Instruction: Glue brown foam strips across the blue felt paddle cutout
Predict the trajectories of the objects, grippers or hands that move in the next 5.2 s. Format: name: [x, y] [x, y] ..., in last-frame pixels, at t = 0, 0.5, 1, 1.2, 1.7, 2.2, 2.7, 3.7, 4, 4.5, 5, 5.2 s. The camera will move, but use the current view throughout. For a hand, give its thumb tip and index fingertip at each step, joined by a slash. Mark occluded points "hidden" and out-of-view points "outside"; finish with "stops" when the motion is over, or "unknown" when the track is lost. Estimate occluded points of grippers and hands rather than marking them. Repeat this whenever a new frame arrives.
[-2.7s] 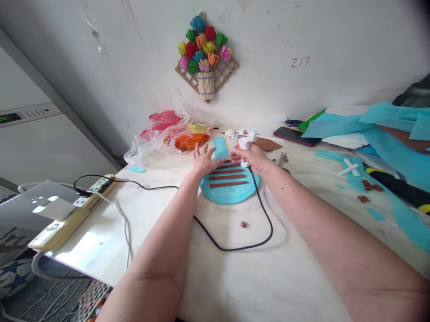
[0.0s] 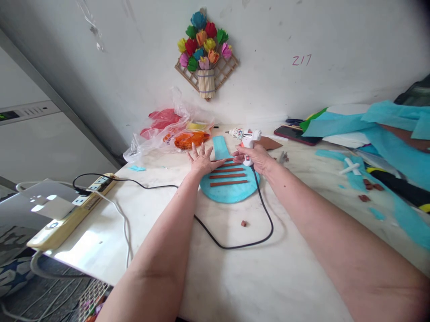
white hot glue gun: [249, 139] [244, 141] [249, 138] [250, 139] [255, 138] stops
left hand: [225, 161]/[211, 148] [228, 163]/[214, 149] [216, 161]/[205, 148] [216, 165]/[205, 150] [204, 153]/[203, 153] [219, 158]/[218, 158] [219, 158]/[217, 162] [226, 162]/[223, 162] [223, 162]/[223, 161] [215, 158]/[214, 158] [183, 160]/[183, 162] [179, 163]/[179, 159]
right hand: [236, 147]/[238, 147] [232, 150]/[235, 150] [237, 147]/[238, 147] [237, 148]/[239, 149] [242, 145]/[244, 146] stops

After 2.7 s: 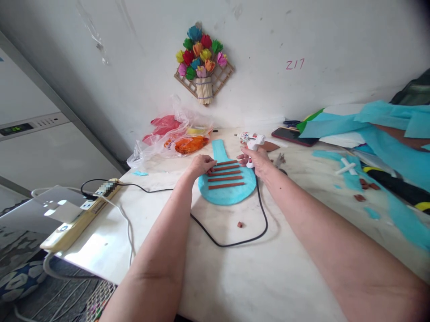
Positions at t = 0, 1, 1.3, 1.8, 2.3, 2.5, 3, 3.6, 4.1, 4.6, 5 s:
white hot glue gun: [253, 142] [252, 143] [252, 143] [253, 143] [253, 142] [253, 142] [247, 144] [258, 151] stops
brown foam strip: [225, 174] [225, 174] [225, 174] [225, 174] [225, 174] [225, 174] [225, 174] [225, 174] [225, 174] [223, 172] [226, 165]
left hand: [217, 162]/[216, 166] [225, 165]/[222, 165] [222, 165]/[222, 164] [213, 162]/[213, 162] [183, 164]/[184, 166] [179, 167]/[180, 163] [194, 163]/[196, 162] [213, 172]/[213, 171] [215, 174]/[215, 173] [216, 173]/[216, 172] [219, 170]/[217, 169]
right hand: [240, 147]/[243, 149] [240, 149]/[243, 149] [240, 150]/[243, 150] [240, 150]/[243, 150] [241, 149]/[243, 150] [240, 149]/[243, 150] [234, 151]/[238, 151] [244, 158]/[249, 158] [245, 157]/[249, 158] [245, 157]/[249, 158] [241, 157]/[246, 155]

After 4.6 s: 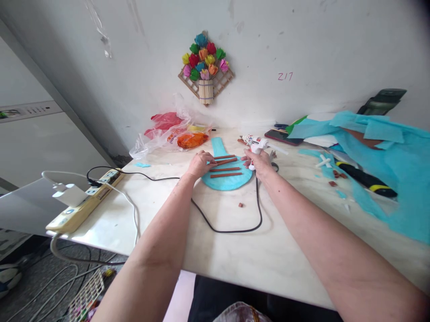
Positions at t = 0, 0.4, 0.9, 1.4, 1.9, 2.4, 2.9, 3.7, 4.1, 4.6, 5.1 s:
white hot glue gun: [257, 146] [256, 144] [256, 144] [254, 144] [254, 144] [258, 143] [250, 142] [240, 147] [243, 145] [240, 147] [245, 144]
brown foam strip: [224, 164] [227, 156] [228, 157] [227, 156] [227, 156] [223, 148] [210, 151] stops
left hand: [217, 164]/[216, 164] [221, 161]/[219, 161] [223, 162]/[221, 155] [224, 160]/[221, 159] [225, 156]/[222, 155] [223, 156]/[221, 159] [208, 154]/[211, 155] [208, 155]/[210, 155] stops
right hand: [244, 150]/[247, 151] [240, 149]/[245, 148] [241, 152]/[246, 148] [239, 151]/[243, 148] [239, 150]/[243, 148] [242, 145]/[244, 146] [243, 146]/[240, 154] [233, 155]/[231, 158] [236, 152]/[238, 160] [234, 154]/[239, 164] [237, 150]/[242, 160]

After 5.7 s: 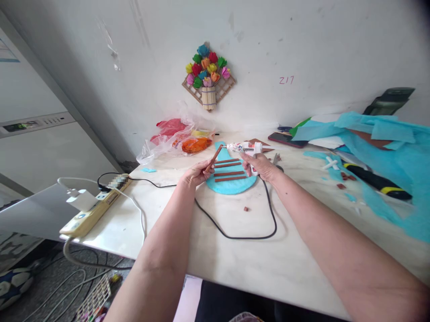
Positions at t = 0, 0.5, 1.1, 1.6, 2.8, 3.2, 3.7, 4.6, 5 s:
white hot glue gun: [248, 148] [249, 148] [246, 150] [244, 151] [239, 154] [241, 151] [240, 152] [235, 156] [237, 154]
right hand: [241, 154]/[246, 165] [242, 153]/[246, 164] [239, 157]/[244, 165] [238, 157]/[243, 166] [233, 161]/[236, 169] [235, 159]/[240, 168] [234, 159]/[240, 168] [230, 165]/[236, 173] [230, 163]/[237, 171]

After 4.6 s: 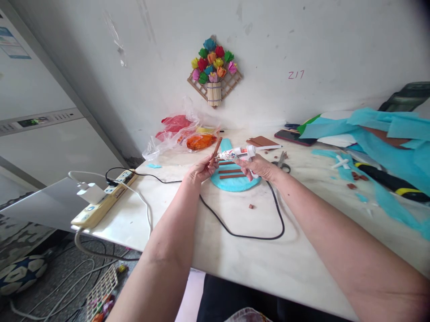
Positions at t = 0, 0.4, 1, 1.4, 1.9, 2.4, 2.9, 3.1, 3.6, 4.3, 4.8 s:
right hand: [236, 161]/[242, 170] [236, 160]/[243, 168] [234, 163]/[239, 169] [234, 163]/[236, 167] [233, 162]/[236, 166] [233, 163]/[234, 167] [232, 163]/[236, 167] [232, 163]/[236, 166] [230, 168]/[235, 172] [231, 167]/[239, 173] [232, 163]/[240, 168]

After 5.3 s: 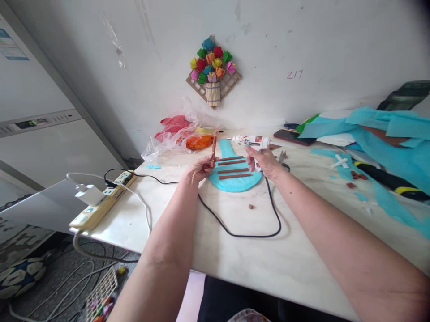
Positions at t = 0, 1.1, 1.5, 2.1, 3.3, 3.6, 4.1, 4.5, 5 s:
white hot glue gun: [256, 142] [268, 142] stops
brown foam strip: [214, 149] [230, 157] [232, 163] [234, 163] stops
left hand: [213, 156]/[213, 157] [224, 161]/[224, 161] [225, 162]/[224, 166] [226, 163]/[224, 167] [227, 166]/[224, 168] [227, 166]/[225, 168] [227, 165]/[225, 168] [228, 167]/[226, 169] [217, 159]/[216, 154]
right hand: [246, 147]/[249, 157] [260, 143]/[259, 153] stops

